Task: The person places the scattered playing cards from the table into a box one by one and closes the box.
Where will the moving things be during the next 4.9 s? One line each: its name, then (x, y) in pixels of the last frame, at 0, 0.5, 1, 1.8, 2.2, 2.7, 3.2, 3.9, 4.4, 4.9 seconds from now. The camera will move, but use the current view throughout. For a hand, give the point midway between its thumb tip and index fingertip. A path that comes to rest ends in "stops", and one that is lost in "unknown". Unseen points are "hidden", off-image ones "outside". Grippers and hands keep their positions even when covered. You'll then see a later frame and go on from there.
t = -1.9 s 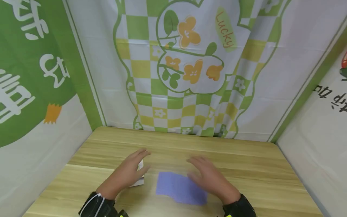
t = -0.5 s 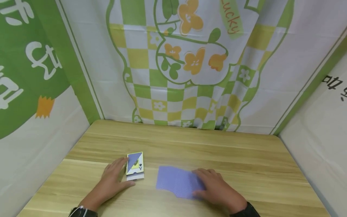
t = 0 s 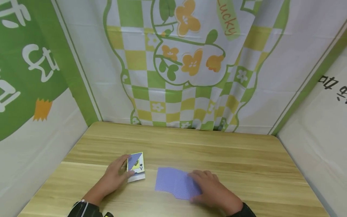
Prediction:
playing card box: (136, 165) (136, 166) (129, 164) (125, 173) (132, 176) (139, 181) (143, 172) (150, 157) (153, 149) (151, 148)
blue-backed playing card: (194, 187) (194, 187) (194, 187) (194, 187) (194, 187) (194, 187) (196, 193) (194, 180) (187, 163) (182, 159)
left hand: (129, 162) (130, 167) (121, 161) (118, 168) (122, 172) (134, 181) (138, 175) (145, 160) (149, 153) (148, 153)
right hand: (183, 185) (184, 185) (184, 185) (183, 185) (183, 185) (183, 186) (183, 187) (185, 177) (181, 159) (176, 156)

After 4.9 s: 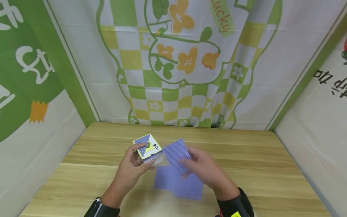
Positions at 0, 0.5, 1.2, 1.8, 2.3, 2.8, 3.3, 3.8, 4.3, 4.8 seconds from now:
playing card box: (147, 147) (148, 147) (150, 148) (153, 149) (157, 153) (157, 152) (152, 150) (151, 149) stops
blue-backed playing card: (178, 157) (167, 166) (162, 172) (159, 163) (160, 165) hidden hidden hidden hidden hidden
left hand: (146, 152) (146, 154) (145, 155) (149, 157) (154, 160) (154, 159) (150, 157) (148, 156) stops
right hand: (173, 154) (165, 166) (160, 173) (162, 164) (166, 162) (167, 161) (173, 158) (183, 163) (190, 173) (183, 179)

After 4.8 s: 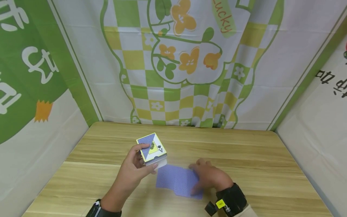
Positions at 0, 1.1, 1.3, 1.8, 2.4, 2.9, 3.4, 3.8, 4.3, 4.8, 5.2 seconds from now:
blue-backed playing card: (194, 184) (189, 184) (189, 184) (187, 184) (188, 182) (190, 180) (194, 180) (197, 176) (197, 165) (196, 158) (193, 160)
right hand: (185, 178) (177, 181) (177, 181) (175, 182) (176, 180) (178, 172) (184, 178) (188, 173) (193, 162) (193, 153) (187, 155)

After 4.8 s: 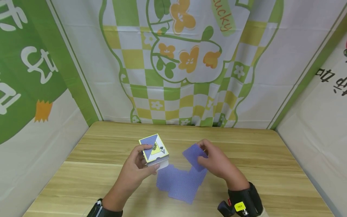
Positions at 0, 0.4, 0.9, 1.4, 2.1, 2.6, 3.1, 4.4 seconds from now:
blue-backed playing card: (196, 157) (193, 159) (180, 165) (171, 176) (164, 176) (162, 168) (161, 164) hidden
right hand: (193, 153) (187, 154) (175, 162) (166, 171) (162, 173) (163, 168) (164, 164) (170, 161)

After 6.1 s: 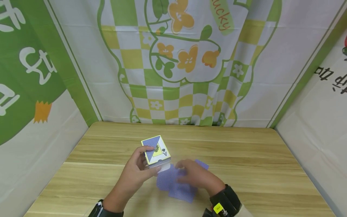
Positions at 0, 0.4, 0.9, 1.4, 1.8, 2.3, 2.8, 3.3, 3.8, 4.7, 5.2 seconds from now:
blue-backed playing card: (183, 186) (182, 187) (180, 187) (178, 188) (177, 190) (176, 194) (176, 202) (175, 205) (176, 209) (172, 207) (169, 185)
blue-backed playing card: hidden hidden hidden hidden hidden (192, 203) (195, 206) (201, 208) (204, 204) stops
right hand: (171, 173) (171, 175) (168, 179) (167, 185) (167, 188) (166, 191) (166, 191) (168, 198) (174, 216) (173, 200) (170, 181)

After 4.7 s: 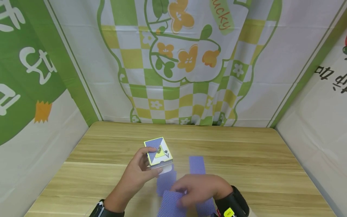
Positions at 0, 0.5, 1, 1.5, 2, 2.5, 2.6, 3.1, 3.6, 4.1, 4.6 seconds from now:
playing card box: (158, 152) (158, 152) (158, 152) (156, 149) (155, 149) (153, 147) (152, 147) (150, 146) (148, 146) (153, 147) (154, 149)
blue-backed playing card: (172, 206) (169, 184) (172, 175) (170, 172) (166, 170) (165, 170) (165, 170) (164, 167) (162, 165) (160, 162) (160, 161)
left hand: (155, 159) (154, 158) (153, 158) (151, 156) (151, 156) (148, 155) (148, 155) (147, 154) (146, 152) (149, 155) (150, 156)
right hand: (173, 200) (170, 181) (170, 170) (168, 166) (167, 165) (165, 165) (165, 164) (165, 162) (165, 160) stops

